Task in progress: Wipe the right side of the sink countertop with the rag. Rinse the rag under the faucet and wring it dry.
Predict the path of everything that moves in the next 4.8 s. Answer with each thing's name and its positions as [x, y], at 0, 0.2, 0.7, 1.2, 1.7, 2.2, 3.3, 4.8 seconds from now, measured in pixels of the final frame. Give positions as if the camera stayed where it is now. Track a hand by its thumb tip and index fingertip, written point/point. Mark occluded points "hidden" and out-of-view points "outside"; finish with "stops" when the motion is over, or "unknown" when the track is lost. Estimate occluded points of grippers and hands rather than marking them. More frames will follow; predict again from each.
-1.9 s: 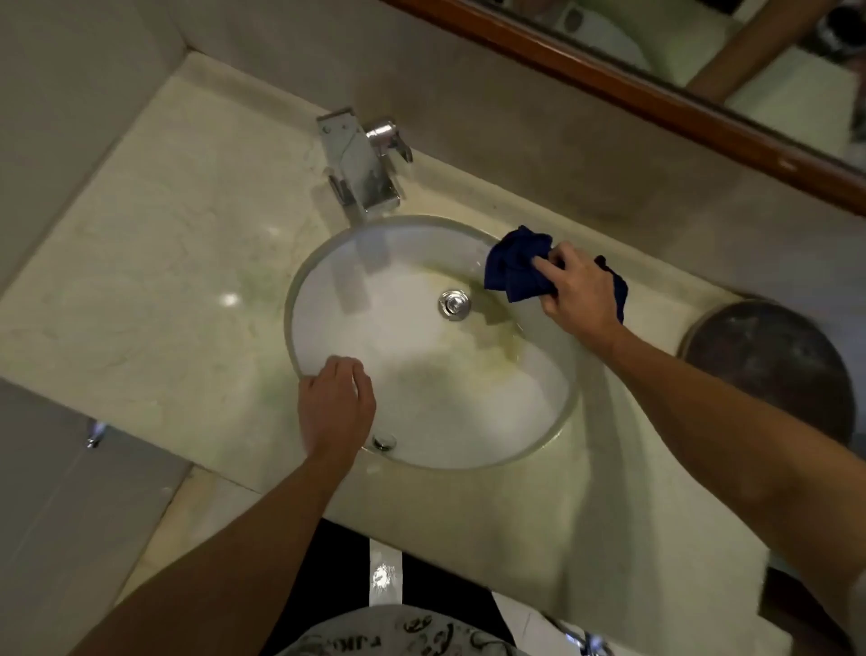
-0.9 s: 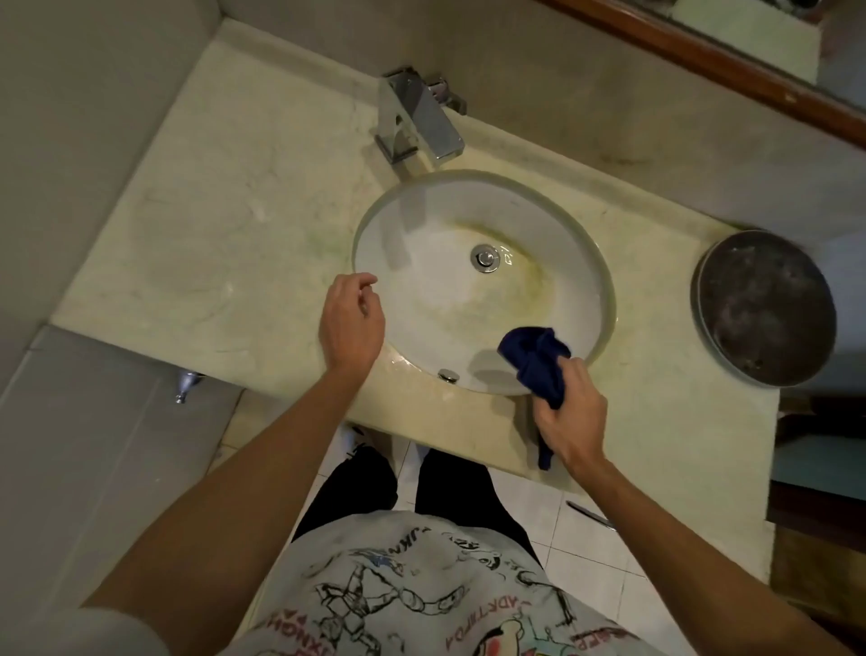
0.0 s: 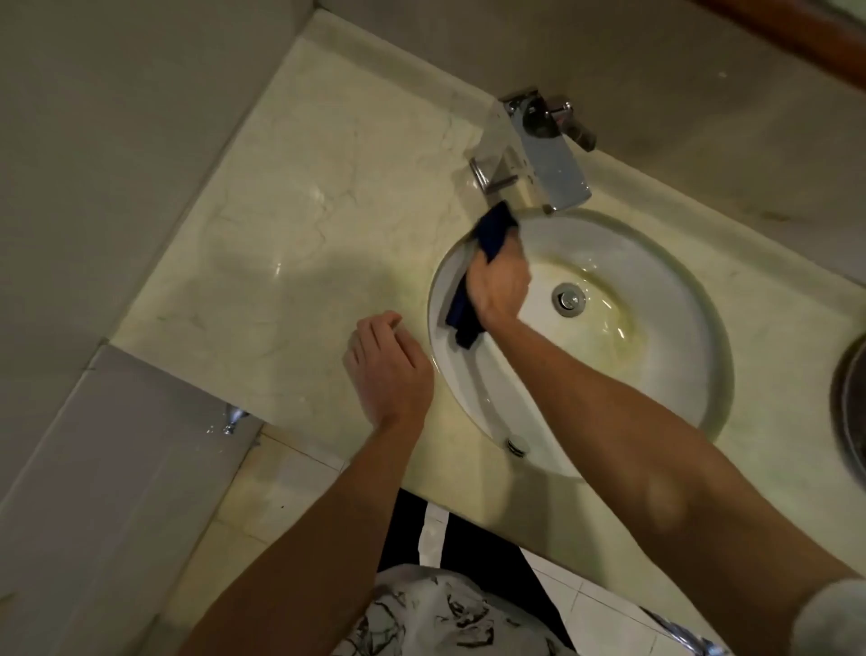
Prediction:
dark blue rag: [476, 268] [506, 272] [484, 404] [493, 237] [608, 265] [653, 423] [561, 407] [502, 272]
left hand: [397, 333]/[395, 321] [400, 335]/[397, 323] [397, 337]/[398, 326] [397, 334]/[397, 328] [397, 333]/[394, 329] [396, 340]/[397, 332] [396, 337]/[398, 332] [504, 286]/[488, 262]
right hand: [486, 253]/[503, 233] [522, 236]/[534, 228] [513, 406]/[490, 392] [508, 250]/[511, 223] [635, 259]/[621, 227] [685, 456]/[690, 430] [592, 418]/[567, 389] [588, 131]/[592, 116]

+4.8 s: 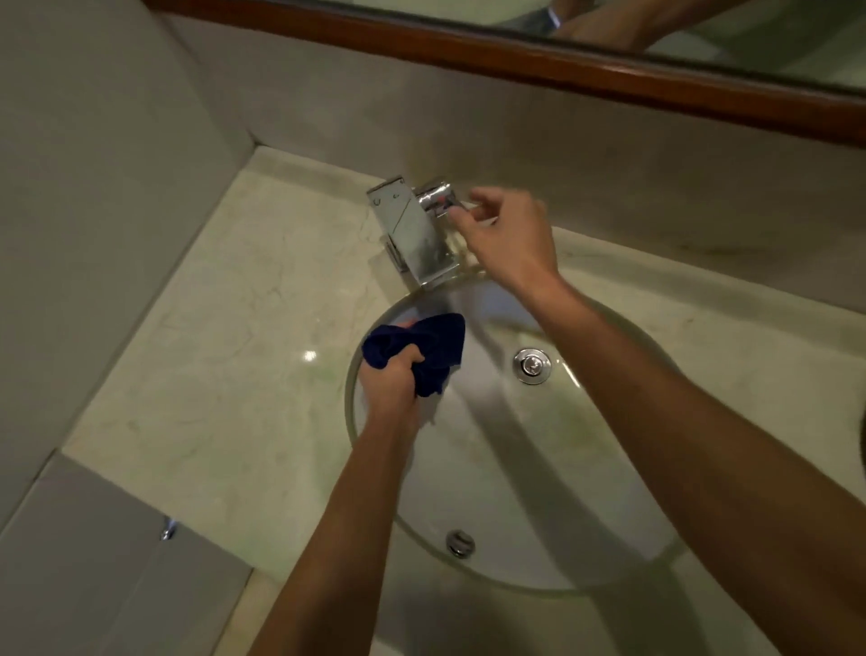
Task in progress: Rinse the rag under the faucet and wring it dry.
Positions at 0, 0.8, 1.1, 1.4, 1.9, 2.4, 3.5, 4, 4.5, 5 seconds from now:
dark blue rag: [424, 348] [432, 350] [440, 361] [469, 387] [463, 356] [445, 357] [479, 353] [513, 395] [517, 405] [479, 401]
left hand: [423, 362]/[411, 338] [443, 365]/[430, 337] [456, 376]/[450, 347] [452, 376]/[460, 359] [452, 328]/[453, 333] [425, 335]/[425, 330] [465, 323]/[463, 325] [508, 337]/[517, 331] [489, 327]/[494, 331] [481, 349]/[482, 360]
right hand: [453, 205]/[466, 190] [473, 201]/[479, 208] [477, 315]/[467, 363] [447, 334]/[442, 348] [448, 380]/[452, 307] [477, 382]/[457, 341] [478, 247]/[454, 199] [510, 335]/[470, 378] [513, 410]/[467, 411] [464, 420]/[484, 422]

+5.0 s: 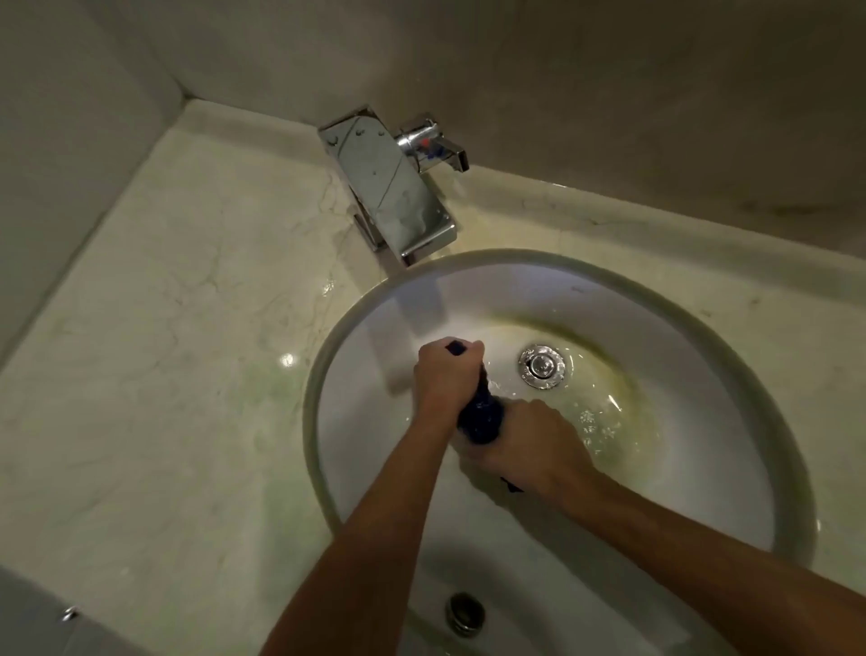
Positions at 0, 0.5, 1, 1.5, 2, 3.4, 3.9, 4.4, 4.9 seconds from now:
dark blue rag: [480, 413] [489, 416] [486, 405] [544, 420] [505, 403] [539, 466] [490, 442] [475, 454] [541, 384]
left hand: [480, 347]/[481, 361] [487, 314]/[492, 324] [479, 312]/[485, 331] [481, 315]/[522, 307] [505, 319]/[506, 329] [495, 341]/[480, 332] [479, 383]/[475, 384] [475, 389]/[456, 387] [498, 312]/[509, 328]
right hand: [463, 439]/[489, 441] [479, 489]/[483, 473] [499, 481]/[523, 472] [515, 405]/[455, 425] [470, 435]/[499, 444] [574, 525]/[465, 497] [507, 478]/[525, 445] [501, 493]/[514, 450] [574, 417]/[598, 364]

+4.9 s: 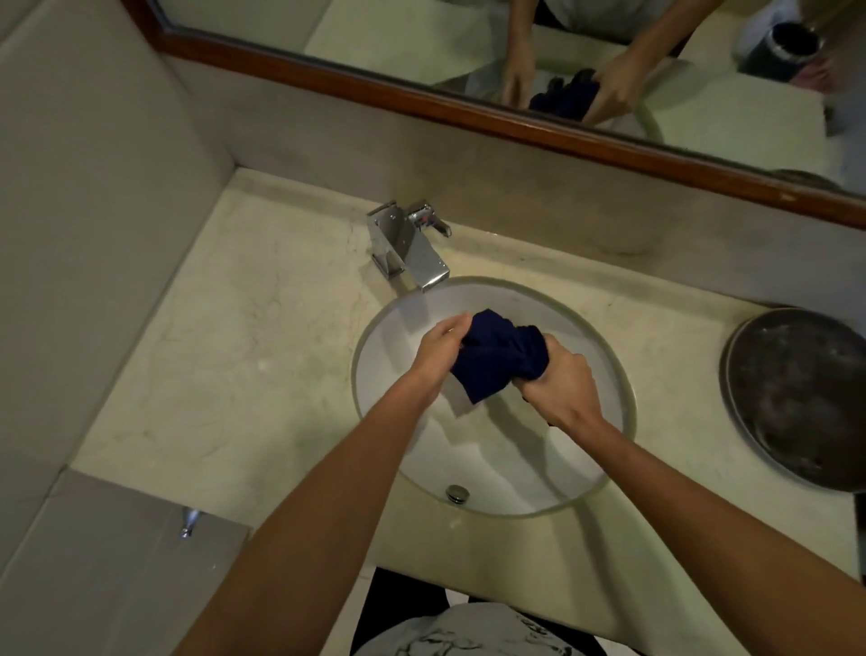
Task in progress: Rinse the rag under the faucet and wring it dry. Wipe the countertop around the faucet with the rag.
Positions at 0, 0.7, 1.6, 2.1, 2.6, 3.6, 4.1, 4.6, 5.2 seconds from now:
dark blue rag: [495, 354] [552, 374] [553, 400] [601, 376] [566, 372] [472, 353] [362, 291] [469, 242] [453, 264]
left hand: [470, 315]/[475, 324] [529, 339]/[517, 333] [562, 368]/[552, 344] [573, 389]/[568, 370] [559, 333]/[567, 335] [438, 338]/[428, 345] [344, 265]/[329, 264] [451, 273]/[443, 284] [430, 305]/[430, 298]
right hand: [513, 370]/[524, 342] [545, 396]/[517, 388] [570, 395]/[568, 373] [620, 334]/[606, 336] [638, 322]/[548, 354] [496, 349]/[504, 345] [378, 284]/[401, 286] [463, 222]/[484, 209] [455, 253]/[464, 253]

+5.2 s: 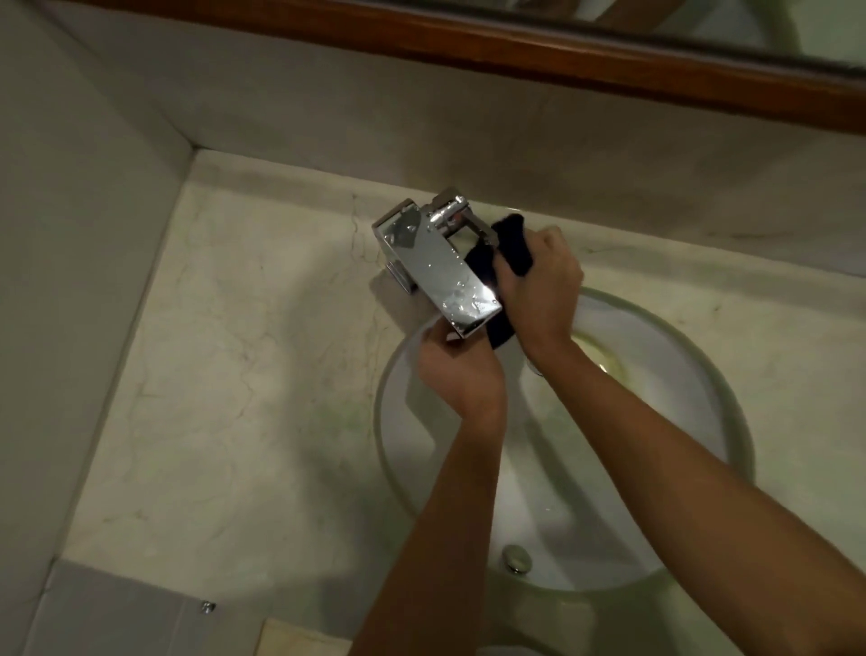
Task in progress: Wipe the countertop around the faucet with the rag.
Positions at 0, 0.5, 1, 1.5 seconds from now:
dark blue rag: [495, 271] [521, 227] [686, 282] [555, 271]
left hand: [468, 327]/[467, 321] [492, 225]/[454, 235] [651, 257]/[631, 265] [513, 259]/[481, 254]
right hand: [498, 254]/[510, 251] [542, 220]/[548, 239] [721, 263]/[721, 287] [593, 236]/[607, 259]

